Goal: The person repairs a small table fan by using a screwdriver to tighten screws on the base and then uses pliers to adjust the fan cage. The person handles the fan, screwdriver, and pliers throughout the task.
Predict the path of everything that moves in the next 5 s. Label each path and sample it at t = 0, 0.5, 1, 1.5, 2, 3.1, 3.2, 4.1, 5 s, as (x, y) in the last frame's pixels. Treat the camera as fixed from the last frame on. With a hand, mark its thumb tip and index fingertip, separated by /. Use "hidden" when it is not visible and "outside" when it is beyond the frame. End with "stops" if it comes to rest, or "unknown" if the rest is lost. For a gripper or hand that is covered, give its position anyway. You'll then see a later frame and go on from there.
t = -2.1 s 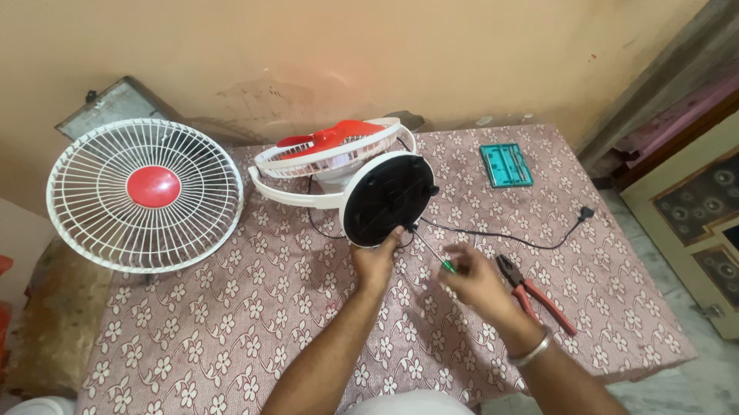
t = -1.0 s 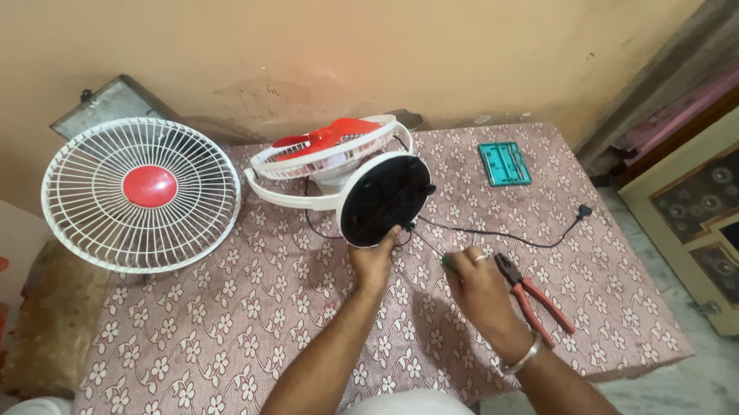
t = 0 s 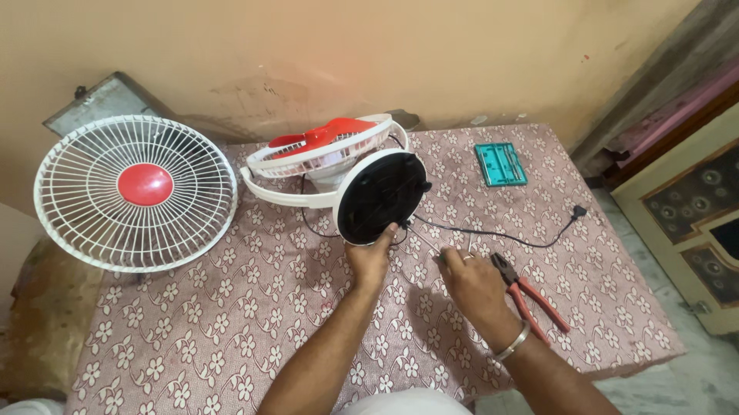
green-handled screwdriver: (438, 252) (438, 256) (437, 265) (427, 259) (463, 280) (470, 303) (450, 310) (427, 314) (410, 318)
left hand: (394, 226)/(376, 215) (396, 226)/(379, 214) (395, 231)/(374, 218) (392, 236)/(377, 223) (390, 240)/(369, 228) (440, 340)/(438, 291) (447, 343)/(456, 300) (438, 329)/(438, 300) (417, 330)/(416, 301)
right hand: (437, 262)/(448, 259) (437, 265)/(442, 269) (431, 254)/(428, 264) (427, 261)/(421, 271) (464, 270)/(455, 265) (479, 295)/(467, 299) (461, 304)/(447, 303) (473, 298)/(465, 301) (466, 313)/(466, 303)

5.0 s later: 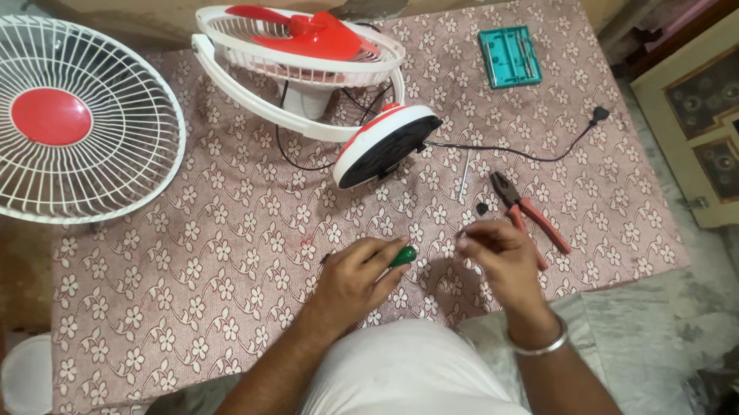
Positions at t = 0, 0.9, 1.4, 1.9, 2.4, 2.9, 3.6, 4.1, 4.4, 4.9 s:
green-handled screwdriver: (398, 257) (402, 263) (404, 263) (405, 265) (406, 267) (407, 268) (414, 278) (411, 274) (414, 284) (407, 269)
small metal screw: (460, 234) (424, 255) (423, 257) (423, 261) (427, 264) (429, 267) hidden hidden hidden hidden
left hand: (407, 269)/(406, 239) (407, 277)/(406, 244) (410, 278)/(408, 247) (410, 283)/(410, 255) (408, 285)/(412, 254) (406, 286)/(414, 256) (396, 291)/(413, 262) (397, 289)/(411, 260) (415, 303)/(419, 272) (399, 285)/(412, 256)
right hand: (463, 242)/(464, 231) (432, 262)/(430, 254) (429, 265)/(430, 258) (427, 273)/(429, 267) (434, 274)/(429, 255) (434, 271)/(428, 259) (435, 277)/(433, 274) (427, 279)/(427, 267) (429, 283)/(440, 272) (430, 274)/(435, 258)

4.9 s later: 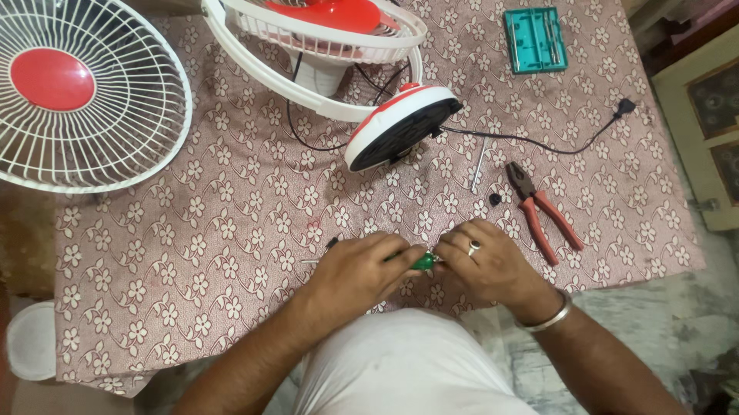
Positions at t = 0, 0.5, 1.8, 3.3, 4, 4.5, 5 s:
green-handled screwdriver: (416, 262) (411, 260) (407, 260) (418, 262) (408, 251) (403, 273) (400, 266)
left hand: (407, 278)/(422, 249) (408, 274)/(417, 249) (404, 277)/(410, 252) (407, 263)/(424, 248) (405, 264)/(417, 242) (402, 288)/(407, 267) (401, 283)/(404, 258)
right hand: (439, 267)/(445, 251) (431, 269)/(434, 254) (434, 272)/(433, 258) (433, 265)/(427, 253) (430, 261)/(426, 248) (433, 291)/(428, 272) (431, 272)/(429, 264)

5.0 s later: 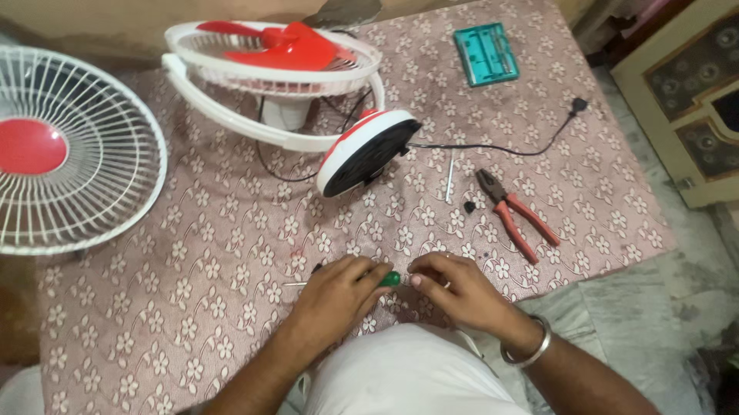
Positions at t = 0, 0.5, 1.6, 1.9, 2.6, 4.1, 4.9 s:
green-handled screwdriver: (385, 279) (379, 280) (371, 275) (374, 275) (380, 278) (383, 269) (395, 248)
left hand: (387, 295)/(388, 270) (380, 294)/(383, 269) (378, 288)/(375, 264) (378, 288)/(377, 266) (382, 294)/(382, 272) (380, 284)/(384, 259) (365, 271)/(371, 259)
right hand: (416, 281)/(415, 273) (406, 278)/(395, 266) (395, 284)/(393, 272) (395, 282)/(395, 271) (397, 284)/(398, 275) (404, 260)/(400, 265) (427, 243)/(419, 222)

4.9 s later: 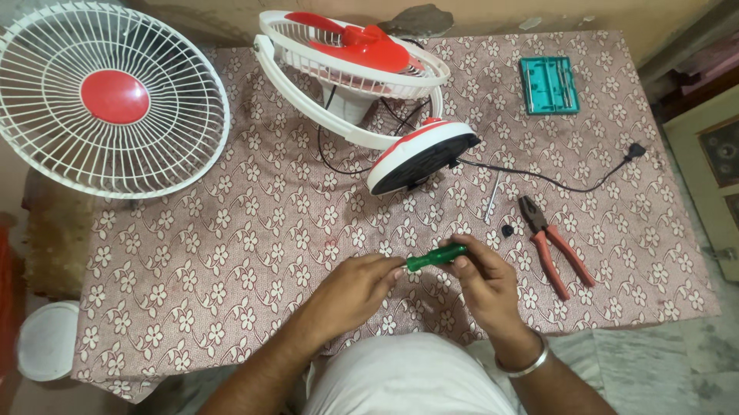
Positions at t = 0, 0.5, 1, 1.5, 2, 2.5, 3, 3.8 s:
green-handled screwdriver: (427, 259) (427, 265) (421, 284) (420, 285) (419, 290) (418, 293) (414, 310) (401, 333)
left hand: (395, 276)/(402, 266) (399, 287)/(403, 271) (411, 301)/(418, 274) (409, 303)/(413, 273) (407, 305)/(414, 279) (407, 310)/(414, 283) (398, 323)/(409, 298) (390, 342)/(397, 320)
right hand: (460, 260)/(454, 238) (455, 264)/(452, 244) (446, 297)/(448, 278) (452, 295)/(447, 278) (456, 310)/(449, 286) (449, 311)/(452, 294) (446, 325)/(440, 302) (427, 341)/(423, 340)

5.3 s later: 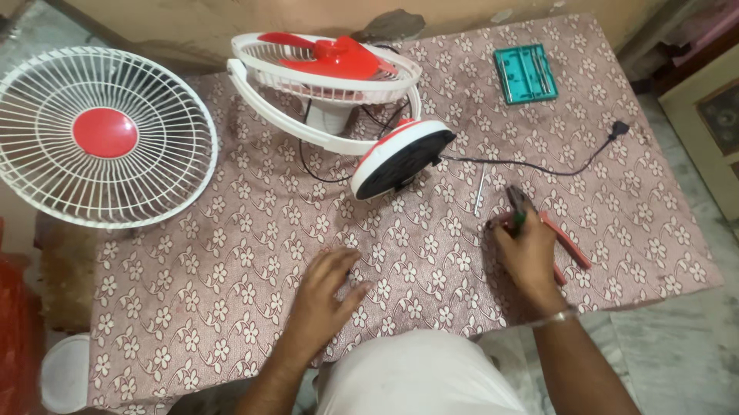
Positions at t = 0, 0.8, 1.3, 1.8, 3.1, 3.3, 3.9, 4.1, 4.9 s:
green-handled screwdriver: (518, 214) (481, 257) (482, 255) (476, 270) (416, 189) (411, 196) (414, 185) (429, 185) (415, 241)
small black rubber foot: (491, 225) (419, 264) (426, 270) (421, 269) (369, 192) (370, 193) hidden hidden hidden
left hand: (371, 287)/(358, 251) (418, 271)/(421, 256) (416, 271)/(420, 265) (412, 266)/(414, 262) (366, 191)/(358, 168) (367, 192)/(358, 168) (377, 200)/(375, 180) (371, 197)/(375, 178) (380, 200)/(377, 182)
right hand: (498, 225)/(505, 220) (433, 265)/(455, 267) (439, 272)/(459, 272) (429, 272)/(453, 280) (379, 190)/(397, 203) (381, 191)/(394, 205) (384, 193)/(390, 188) (410, 196)/(406, 203) (418, 260)/(417, 230)

